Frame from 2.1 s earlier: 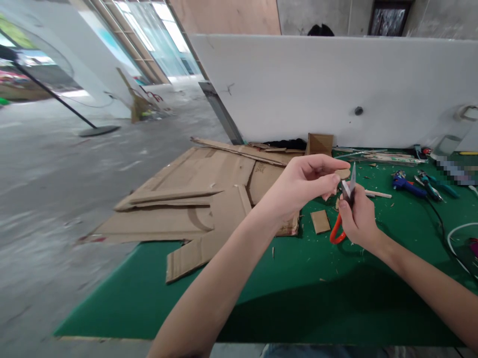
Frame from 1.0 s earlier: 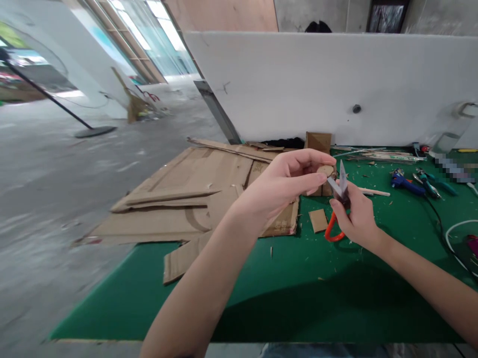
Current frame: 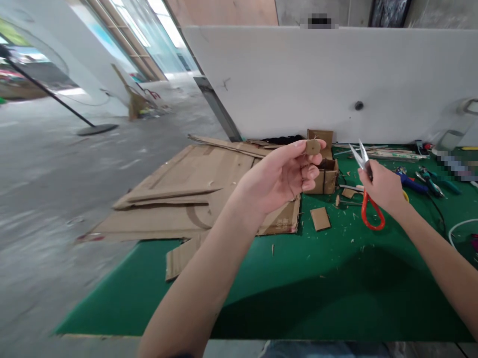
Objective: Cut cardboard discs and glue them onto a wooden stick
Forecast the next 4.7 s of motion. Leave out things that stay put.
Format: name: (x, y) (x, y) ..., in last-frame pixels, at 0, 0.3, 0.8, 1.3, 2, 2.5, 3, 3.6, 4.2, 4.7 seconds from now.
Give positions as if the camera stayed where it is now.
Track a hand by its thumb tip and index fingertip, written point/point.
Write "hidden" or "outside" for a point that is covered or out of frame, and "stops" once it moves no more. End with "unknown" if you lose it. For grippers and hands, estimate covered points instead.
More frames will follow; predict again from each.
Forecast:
scissors with red and yellow handles: (370, 182) (382, 191) (389, 196) stops
small cardboard disc: (313, 147) (326, 162) (329, 178) (330, 170) (326, 164) (323, 160) (330, 168) (334, 173) (336, 176) (337, 176)
larger cardboard disc: (338, 200) (338, 200) (338, 200) (339, 176) (345, 184) (347, 175) (345, 177) stops
thin nail-like stick: (351, 202) (351, 202) (344, 201) (342, 183) (338, 182) (341, 171) (339, 175) (340, 178) stops
left hand: (309, 141)/(324, 148) (324, 161)/(330, 160) (329, 175)/(328, 177) (334, 176)/(343, 168) (349, 190)/(352, 182) (321, 168)/(331, 154) (330, 174)/(335, 170) (331, 179)/(336, 171) (330, 182)/(335, 171) (331, 183)/(338, 172)
right hand: (360, 170)/(365, 174) (373, 180)/(381, 183) (350, 202)/(349, 202) (345, 184)/(343, 187) (344, 185)/(352, 191) (348, 179)/(353, 185) (349, 185)/(351, 188) (344, 184)/(351, 189) (348, 186)/(350, 192) (346, 185)/(355, 188)

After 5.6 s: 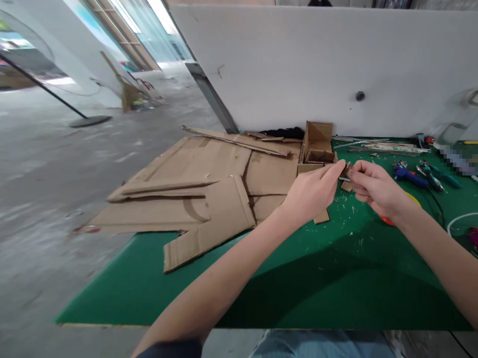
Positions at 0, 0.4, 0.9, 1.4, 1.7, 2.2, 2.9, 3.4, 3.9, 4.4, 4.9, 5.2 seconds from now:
small cardboard disc: (344, 169) (343, 173) (340, 182) (343, 186) (338, 184) (336, 177) (341, 180) (338, 178) (342, 182) (344, 187) (328, 206) hidden
larger cardboard disc: (348, 170) (347, 172) (344, 182) (343, 186) (338, 184) (338, 174) (341, 178) (339, 176) (343, 180) (346, 184) (329, 204) (322, 201)
thin nail-like stick: (340, 171) (340, 172) (342, 182) (344, 187) (336, 184) (338, 179) (341, 168) (339, 167) (345, 170) (350, 173) (334, 198) (328, 198)
left hand: (334, 178)/(345, 166) (333, 171)/(344, 171) (336, 183)/(336, 186) (338, 189)/(344, 186) (340, 185)/(344, 180) (335, 184)/(339, 176) (333, 185)/(342, 182) (331, 184)/(342, 178) (337, 186)/(348, 175) (330, 188)/(340, 175) (319, 209)/(313, 201) (314, 200)/(316, 198)
right hand: (343, 172)/(358, 177) (344, 174)/(356, 182) (341, 185)/(353, 188) (343, 191)/(344, 190) (341, 184)/(340, 179) (341, 182)/(337, 172) (346, 184)/(338, 180) (344, 183)/(339, 175) (341, 183)/(338, 176) (345, 179)/(355, 169) (332, 198)/(334, 195) (334, 199)/(333, 200)

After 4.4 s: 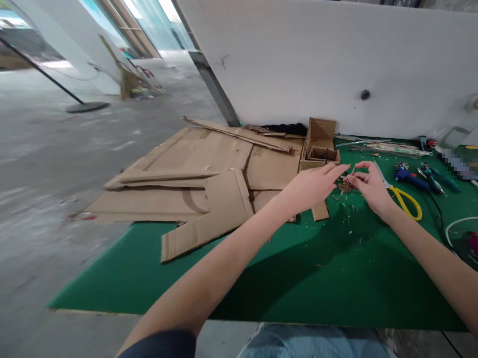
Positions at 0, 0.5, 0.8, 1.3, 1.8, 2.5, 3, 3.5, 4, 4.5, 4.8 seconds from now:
small cardboard disc: (346, 186) (329, 204) hidden hidden hidden hidden hidden hidden hidden hidden hidden
larger cardboard disc: (348, 183) (330, 202) (323, 199) (323, 202) (321, 199) (320, 202) (320, 203) (321, 189) stops
thin nail-like stick: (353, 172) (335, 196) (329, 196) hidden hidden hidden hidden (327, 192) stops
square cardboard piece: (320, 210) (317, 205) (319, 204) (320, 207) (319, 205) (316, 202) (317, 203) (316, 187) stops
left hand: (331, 186)/(342, 174) (320, 207)/(313, 198) (315, 197)/(317, 195) (316, 199)/(319, 202) unknown
right hand: (347, 178)/(358, 168) (334, 196)/(336, 193) (335, 197)/(334, 198) (330, 200)/(327, 200) (332, 201)/(325, 201) (337, 205)/(331, 208) (328, 205)/(327, 209) (328, 196)/(324, 196) (326, 196)/(328, 199) (331, 201)/(324, 199) (327, 195)/(332, 197)

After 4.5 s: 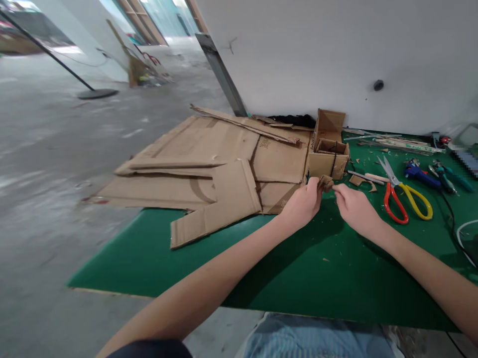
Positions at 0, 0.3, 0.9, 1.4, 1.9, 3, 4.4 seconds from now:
thin nail-like stick: (333, 187) (336, 190) (334, 187) (328, 186) (331, 204) (332, 201) (325, 192)
square cardboard piece: (324, 183) (326, 183) (326, 183) (321, 177) (328, 184) (334, 186) (328, 189)
left hand: (320, 191)/(319, 190) (321, 192)/(321, 192) (325, 198)/(322, 190) (321, 187)/(320, 181) (329, 194)/(329, 190) (331, 191)/(329, 189) (329, 185)/(323, 182)
right hand: (338, 196)/(331, 193) (335, 189)/(340, 192) (337, 192)/(331, 192) (331, 190)/(327, 186) (333, 195)/(331, 196) (334, 198)/(336, 199) (394, 198)/(401, 194)

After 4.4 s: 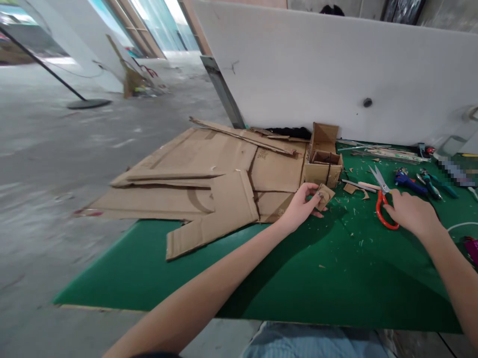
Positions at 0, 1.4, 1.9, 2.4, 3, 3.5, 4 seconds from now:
scissors with red and yellow handles: (389, 195) (358, 194) (355, 197) (355, 194) (355, 192) (359, 197) (357, 198)
larger cardboard disc: (323, 197) (333, 159) (335, 167) (337, 168) (337, 168) (337, 164) (339, 168)
square cardboard piece: (323, 197) (334, 155) (337, 162) (341, 163) (339, 162) (336, 159) (339, 164)
left hand: (324, 193)/(319, 190) (336, 159)/(328, 160) (339, 167)/(332, 168) (343, 169)/(333, 170) (341, 169)/(334, 170) (339, 165)/(331, 168) (342, 169)/(334, 173)
right hand: (386, 205)/(392, 200) (349, 211)/(350, 181) (344, 212)/(346, 187) unknown

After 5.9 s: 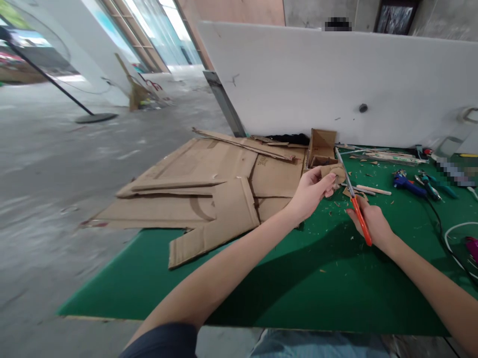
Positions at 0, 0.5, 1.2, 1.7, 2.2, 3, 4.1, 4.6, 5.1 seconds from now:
larger cardboard disc: (336, 175) (332, 171) (332, 173) (328, 174) (329, 174) (328, 173) (331, 176) (328, 170) (331, 171)
square cardboard piece: (333, 173) (329, 168) (330, 171) (326, 170) (328, 172) (326, 168) (330, 172) (326, 167) (329, 170)
left hand: (338, 174)/(332, 178) (334, 168)/(328, 173) (334, 171)/(330, 175) (332, 167)/(328, 167) (333, 170)/(327, 175) (331, 168)/(323, 170) (334, 171)/(330, 177) (327, 165)/(319, 170) (330, 169)/(319, 173)
right hand: (348, 210)/(351, 200) (345, 215)/(348, 191) (347, 210)/(352, 198) (347, 214)/(349, 192) (347, 213)/(348, 195) unknown

